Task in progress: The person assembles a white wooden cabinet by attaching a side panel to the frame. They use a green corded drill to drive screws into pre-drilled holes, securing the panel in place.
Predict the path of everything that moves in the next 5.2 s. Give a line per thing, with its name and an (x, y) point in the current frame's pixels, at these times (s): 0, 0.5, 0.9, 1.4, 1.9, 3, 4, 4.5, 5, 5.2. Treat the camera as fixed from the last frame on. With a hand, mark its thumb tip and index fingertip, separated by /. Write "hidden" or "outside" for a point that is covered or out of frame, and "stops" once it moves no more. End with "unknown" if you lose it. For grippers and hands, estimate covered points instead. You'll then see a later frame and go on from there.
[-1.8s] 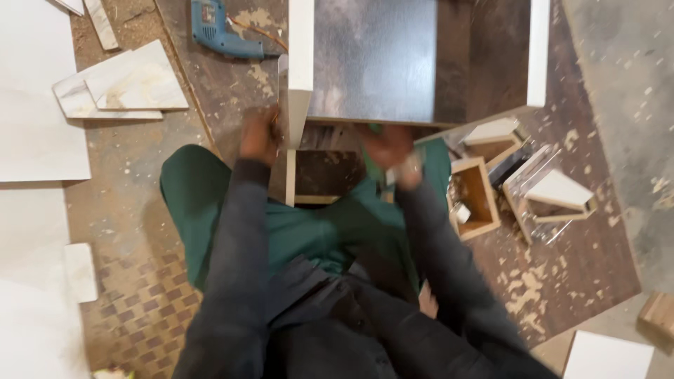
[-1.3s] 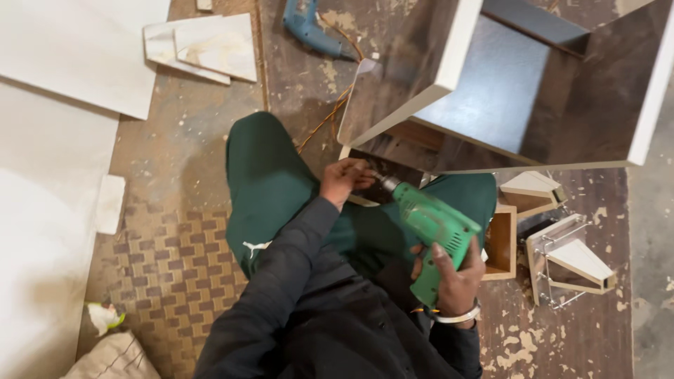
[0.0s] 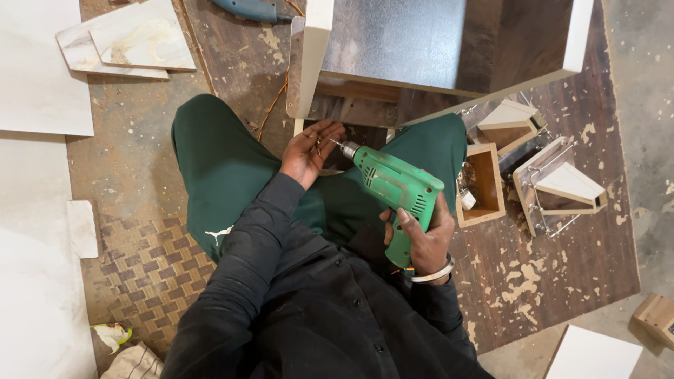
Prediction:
green corded drill: (400, 192) (390, 193) (386, 183) (374, 128) (377, 120) (350, 107) (392, 195) (392, 195) (396, 195) (397, 195)
left hand: (315, 132)/(329, 123) (320, 134)/(330, 131) (321, 127)/(330, 126) (327, 106)/(328, 86) (331, 116)/(331, 97) (281, 56)/(292, 61) (312, 143)/(317, 141) (312, 139)/(323, 136) (317, 135)/(330, 138) (319, 136)/(331, 138)
right hand: (399, 209)/(412, 176) (389, 210)/(408, 174) (383, 198)/(404, 161) (371, 143)/(388, 109) (378, 134)/(387, 105) (344, 131)/(343, 103) (392, 214)/(406, 173) (390, 214)/(406, 175) (393, 215)/(412, 176) (392, 215)/(413, 177)

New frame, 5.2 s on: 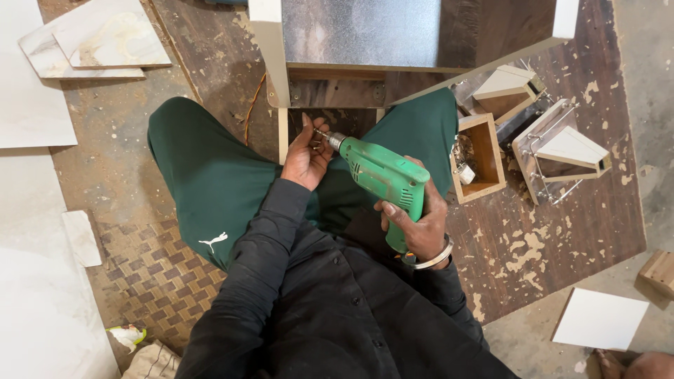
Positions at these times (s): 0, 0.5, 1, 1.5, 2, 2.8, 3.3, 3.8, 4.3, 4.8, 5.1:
green corded drill: (389, 179) (394, 179) (394, 178) (390, 181) (402, 177) (402, 119) (402, 101) (401, 92) (400, 100) (402, 109) (393, 115)
handful of small screws: (317, 141) (326, 138) (322, 134) (320, 140) (338, 133) hidden hidden hidden hidden hidden hidden
left hand: (306, 121)/(319, 122) (314, 121)/(325, 121) (317, 125)/(329, 107) (316, 126)/(327, 114) (334, 120)/(344, 120) (366, 99)/(384, 83) (374, 91)/(381, 82) (373, 92)/(388, 77) (376, 95)/(381, 84) (366, 102)/(365, 78) (355, 119)/(354, 100)
right hand: (385, 201)/(404, 159) (391, 202)/(413, 159) (391, 201)/(412, 158) (387, 202)/(408, 160) (396, 196)/(421, 155) (398, 139)/(430, 96) (397, 121)/(431, 76) (395, 110)/(417, 88) (391, 110)/(413, 95) (383, 105)/(402, 86) (379, 118)/(398, 97)

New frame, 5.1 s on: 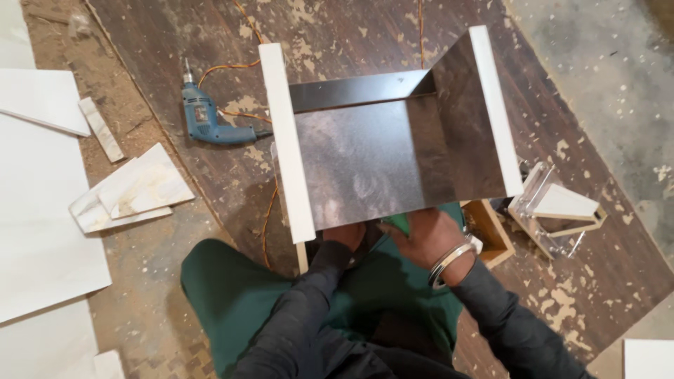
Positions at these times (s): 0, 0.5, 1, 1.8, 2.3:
green corded drill: (397, 223) (388, 221) (380, 229) (580, 328) (599, 347)
left hand: (361, 216)/(356, 199) (358, 220)/(350, 214) (360, 217)/(352, 201) (425, 206)/(427, 200) (393, 200)/(399, 194)
right hand: (385, 229)/(397, 206) (383, 238)/(387, 214) (382, 247)/(388, 199) (602, 363)/(579, 327) outside/(599, 337)

